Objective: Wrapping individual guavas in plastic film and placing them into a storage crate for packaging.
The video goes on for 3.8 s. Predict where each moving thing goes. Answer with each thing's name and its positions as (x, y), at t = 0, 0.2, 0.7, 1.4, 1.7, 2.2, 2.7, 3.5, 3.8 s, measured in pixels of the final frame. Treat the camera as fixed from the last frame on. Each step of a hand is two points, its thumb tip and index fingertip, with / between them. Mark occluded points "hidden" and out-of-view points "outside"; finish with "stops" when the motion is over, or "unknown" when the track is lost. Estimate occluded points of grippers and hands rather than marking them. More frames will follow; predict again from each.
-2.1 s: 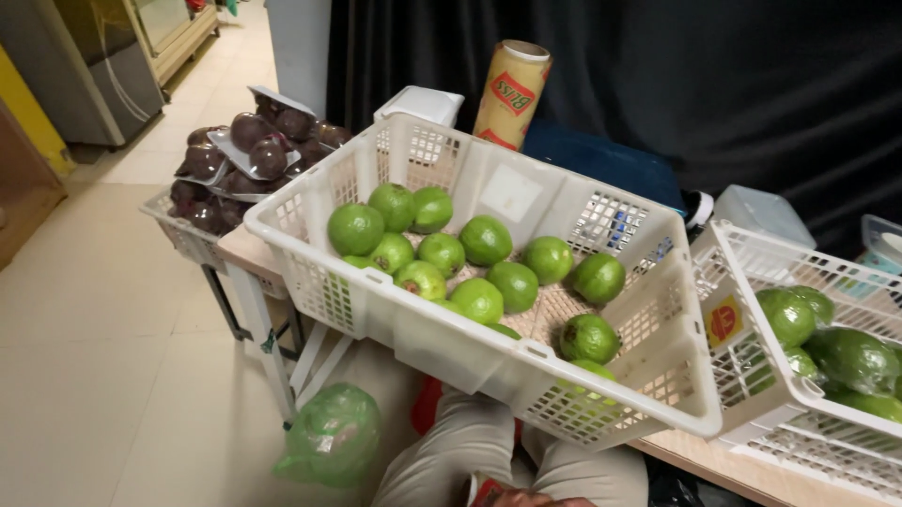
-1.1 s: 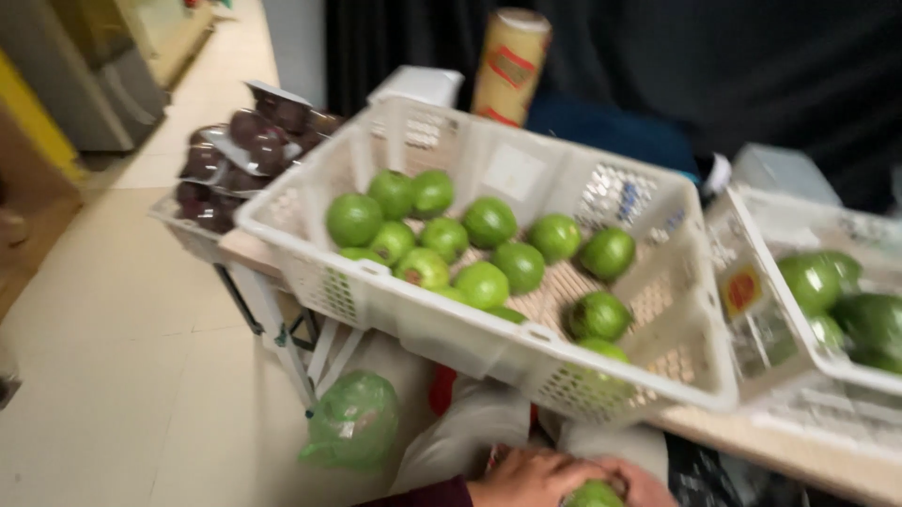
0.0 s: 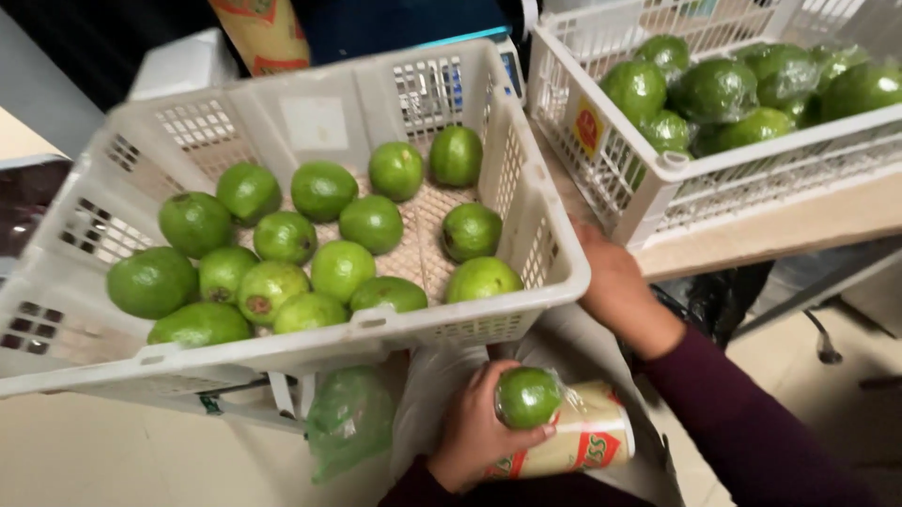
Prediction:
plastic-wrapped green guava: (527, 397) (527, 391) (523, 374) (521, 374) (521, 373) (524, 373) (524, 365) (513, 382) (503, 384)
small yellow-handled knife: hidden (632, 278) (605, 447) (636, 411) (647, 433) (561, 444) (491, 453) (530, 278) (540, 232)
left hand: (551, 429)/(520, 370) (550, 422)/(520, 363) (544, 404)/(517, 350) (541, 404)/(513, 348) (541, 402)/(511, 348) (545, 403)/(516, 350) (546, 387)/(526, 353) (520, 396)/(511, 363) (509, 395)/(508, 369)
right hand: (551, 251)/(559, 229) (664, 320)/(642, 283) (639, 470)/(624, 447) (662, 446)/(651, 410) (678, 443)/(661, 438) (586, 456)/(571, 453) (508, 462)/(498, 458) (557, 276)/(548, 239) (584, 298)/(584, 273)

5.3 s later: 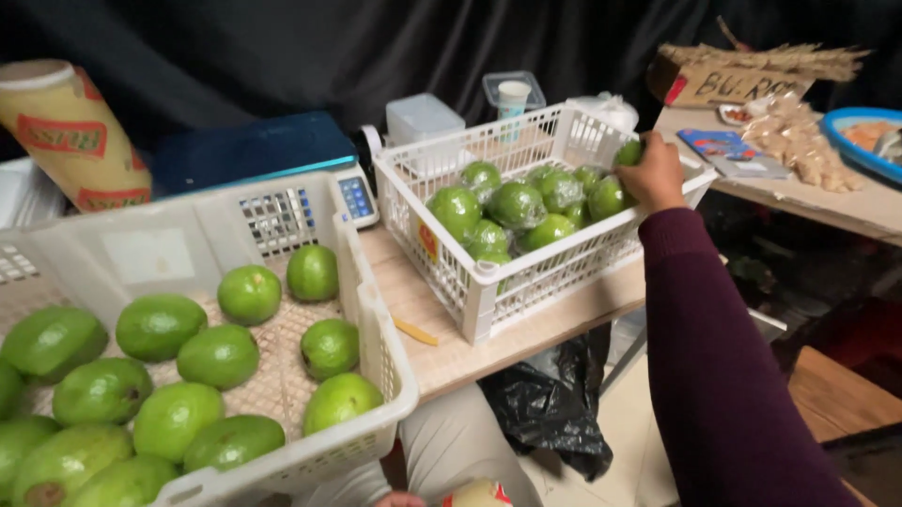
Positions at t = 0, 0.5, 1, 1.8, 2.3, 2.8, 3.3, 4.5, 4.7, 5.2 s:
green guava: (218, 356) (218, 356) (218, 356) (172, 265) (522, 387) (576, 428) (569, 428) (549, 443) stops
right hand: (613, 170)/(643, 136) (630, 129)/(632, 108) (219, 324)/(179, 318) (186, 331)/(118, 258) (514, 435)/(491, 343) (588, 468)/(585, 388) (582, 461)/(579, 389) (538, 487)/(555, 407) stops

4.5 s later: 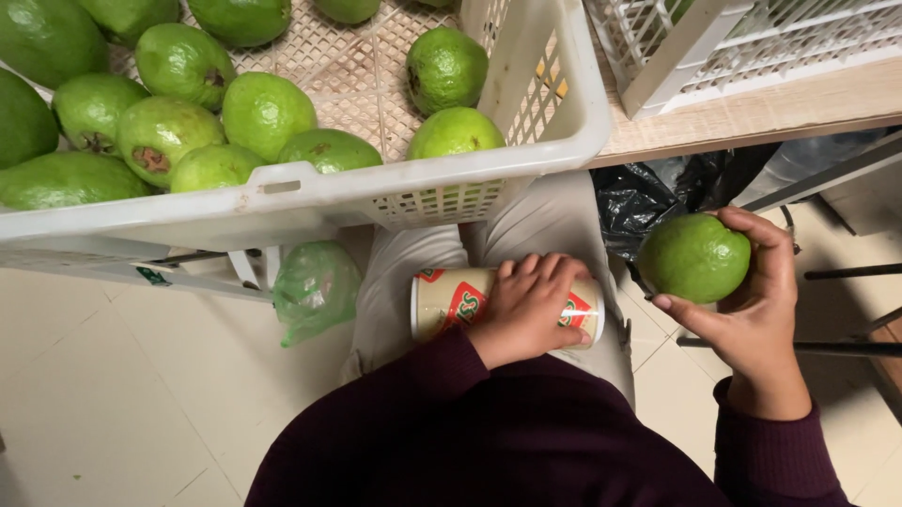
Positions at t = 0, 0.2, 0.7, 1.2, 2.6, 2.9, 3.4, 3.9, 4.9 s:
green guava: (693, 259) (695, 260) (695, 259) (695, 260) (710, 261) (679, 254) (562, 239) (551, 241) (531, 249)
left hand: (583, 343)/(582, 284) (583, 343)/(583, 287) (582, 345)/(585, 288) (582, 345)/(585, 292) (583, 284)/(580, 290) (581, 295)/(587, 293) (589, 319)/(581, 325) (560, 329)/(554, 321) (526, 359)/(520, 347)
right hand: (662, 298)/(732, 222) (663, 297)/(733, 221) (665, 297)/(733, 222) (664, 297)/(732, 222) (677, 297)/(751, 223) (669, 291)/(700, 214) (585, 252)/(557, 196) (570, 246)/(540, 209) (542, 260)/(511, 218)

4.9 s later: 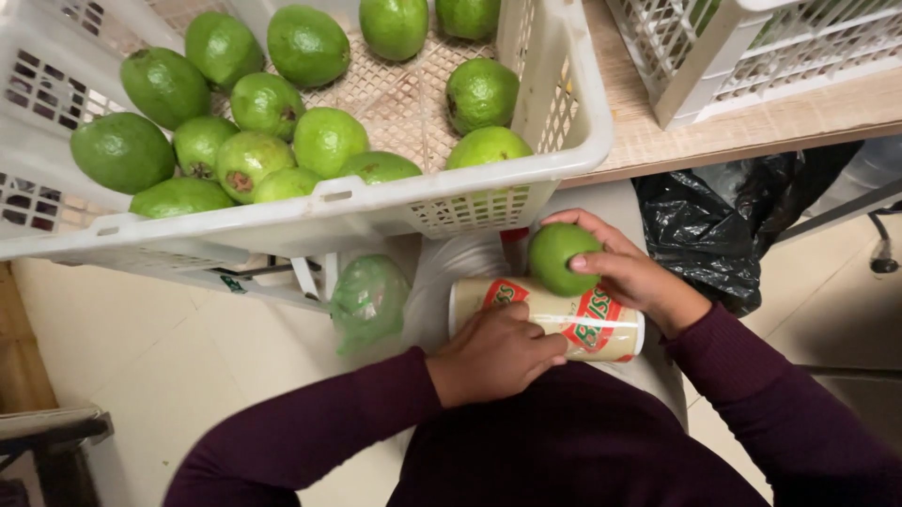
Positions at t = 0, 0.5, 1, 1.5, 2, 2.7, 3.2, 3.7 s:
roll of Bliss plastic film: (547, 320) (548, 329) (547, 333) (531, 337) stops
green guava: (565, 258) (544, 294) (543, 296) (541, 332) (544, 326) (545, 325) (551, 330) (528, 318)
left hand: (559, 363)/(554, 352) (577, 362)/(558, 361) (597, 342)/(574, 352) (571, 268)/(570, 279) (571, 276)/(572, 285) (559, 271)/(565, 281) (568, 278)/(569, 283) (566, 267)/(565, 275)
right hand: (572, 266)/(544, 228) (546, 318)/(514, 275) (554, 318)/(521, 275) (560, 279)/(540, 288) (572, 318)/(593, 303) (604, 271)/(603, 284) (584, 256)/(584, 262) (537, 331)/(514, 315)

